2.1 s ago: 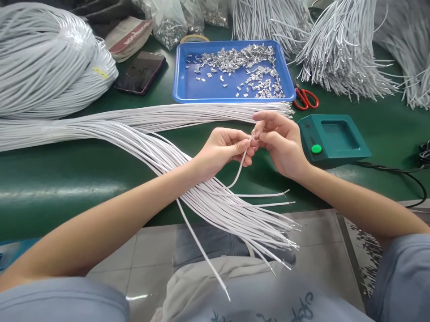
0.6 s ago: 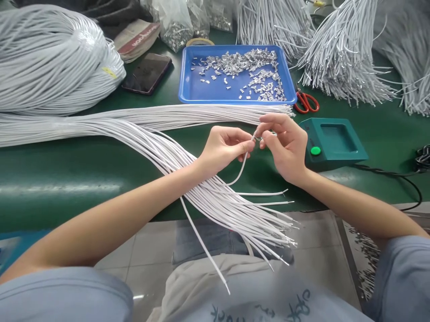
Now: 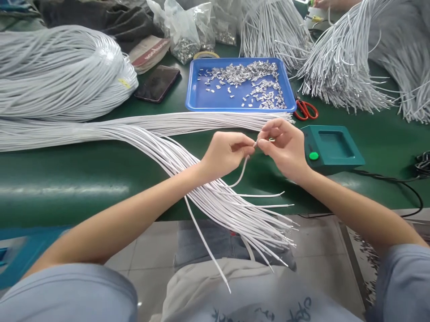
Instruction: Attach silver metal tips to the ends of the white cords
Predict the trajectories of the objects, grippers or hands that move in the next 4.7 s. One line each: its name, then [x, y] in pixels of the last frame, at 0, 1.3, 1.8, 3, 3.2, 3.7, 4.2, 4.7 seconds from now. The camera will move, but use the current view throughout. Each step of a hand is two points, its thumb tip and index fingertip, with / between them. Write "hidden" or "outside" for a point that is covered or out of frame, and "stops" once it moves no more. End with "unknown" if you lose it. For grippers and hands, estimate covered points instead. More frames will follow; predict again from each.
white cord: [242, 172] [242, 168] [247, 172] [248, 172] [247, 172] [275, 179] hidden hidden
left hand: [262, 149]/[255, 152] [254, 144]/[253, 147] [266, 155]/[270, 143] [264, 151]/[264, 141] [262, 152]/[262, 142] [280, 190]/[280, 185] [231, 123]/[231, 126] [218, 121]/[222, 124]
right hand: [257, 142]/[262, 133] [258, 140]/[260, 147] [282, 136]/[276, 134] [279, 142]/[279, 142] [287, 133]/[279, 131] [279, 135]/[264, 138] [241, 196]/[244, 206] [233, 183]/[229, 190]

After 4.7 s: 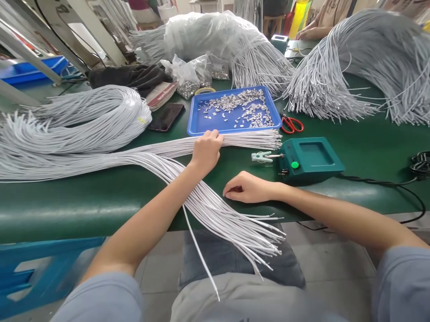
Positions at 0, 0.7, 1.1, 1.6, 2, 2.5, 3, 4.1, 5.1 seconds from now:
white cord: hidden [204, 169] [231, 155] [232, 170] [233, 167] [233, 166] [233, 168] [237, 166] [227, 179]
left hand: [214, 142]/[219, 144] [263, 189]/[262, 195] [234, 158]/[237, 160] [244, 173]/[236, 174] [245, 174]/[237, 173] [244, 171]/[235, 172] [248, 174]/[232, 174] [243, 170]/[237, 171] [241, 163]/[238, 167]

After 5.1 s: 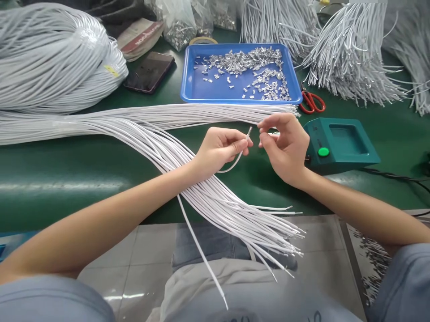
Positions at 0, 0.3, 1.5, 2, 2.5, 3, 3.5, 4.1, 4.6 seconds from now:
left hand: [258, 143]/[251, 149] [260, 154]/[248, 165] [258, 149]/[254, 155] [256, 143]/[252, 150] [263, 148]/[250, 154] [264, 150]/[254, 155] [261, 147]/[253, 153] [255, 148]/[250, 154] [257, 148]/[252, 161]
right hand: [261, 138]/[261, 130] [257, 148]/[248, 133] [268, 142]/[253, 133] [269, 140]/[255, 133] [259, 138]/[257, 126] [254, 140]/[257, 127] [258, 136]/[251, 132] [250, 141]/[249, 146] [258, 142]/[261, 153]

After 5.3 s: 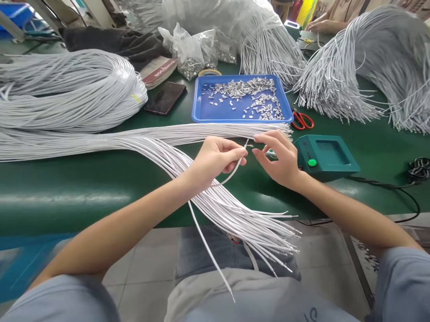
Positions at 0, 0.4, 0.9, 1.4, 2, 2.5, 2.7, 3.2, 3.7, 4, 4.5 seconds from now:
white cord: [234, 170] [238, 174] [238, 158] [251, 164] [251, 165] [248, 166] [254, 160] hidden hidden hidden hidden
white cord: hidden hidden hidden hidden hidden hidden hidden hidden hidden [199, 124] [299, 204]
left hand: [248, 152]/[247, 162] [251, 159]/[250, 168] [245, 148]/[250, 147] [262, 155]/[264, 148] [264, 156]/[264, 150] [261, 155]/[261, 148] [265, 165]/[267, 155] [218, 147]/[215, 152] [208, 133]/[210, 138] [197, 118]/[197, 120] [307, 203]/[291, 210]
right hand: [256, 148]/[251, 141] [250, 152]/[250, 159] [259, 145]/[256, 144] [279, 156]/[281, 154] [279, 154]/[283, 155] [295, 137]/[280, 134] [304, 131]/[285, 130] [233, 185]/[226, 189] [233, 185]/[225, 190] [233, 184]/[224, 189] [240, 177]/[234, 174]

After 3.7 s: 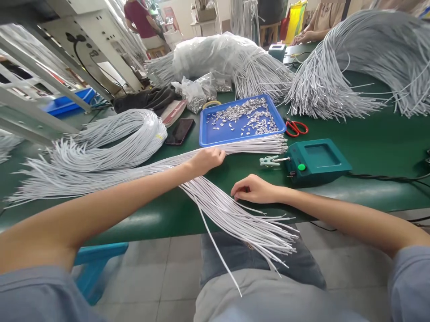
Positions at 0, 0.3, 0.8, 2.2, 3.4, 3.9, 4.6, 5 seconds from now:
white cord: hidden [205, 148] [282, 205] [245, 183] stops
left hand: [213, 153]/[216, 157] [202, 144]/[203, 146] [285, 203]/[278, 210] [255, 162]/[253, 163] [260, 168]/[254, 166] [255, 162]/[249, 162] [256, 163]/[255, 168] [255, 162]/[255, 167]
right hand: [237, 195]/[232, 199] [238, 194]/[230, 199] [242, 187]/[236, 185] [251, 154]/[252, 155] [252, 156]/[255, 149] [256, 155]/[256, 151] [250, 158]/[246, 153] [249, 158]/[248, 155]

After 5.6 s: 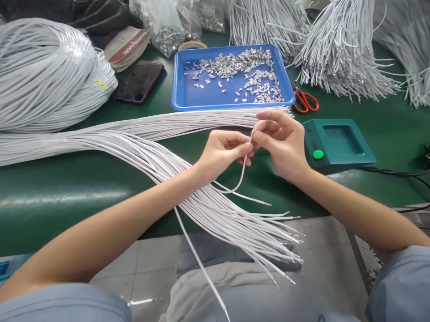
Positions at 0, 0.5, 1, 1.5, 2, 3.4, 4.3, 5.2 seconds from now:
right hand: [251, 135]/[254, 120] [259, 127]/[255, 118] [250, 136]/[257, 125] [254, 132]/[256, 122] [256, 130]/[258, 122] [266, 130]/[263, 121] [252, 134]/[257, 114] [250, 136]/[256, 121]

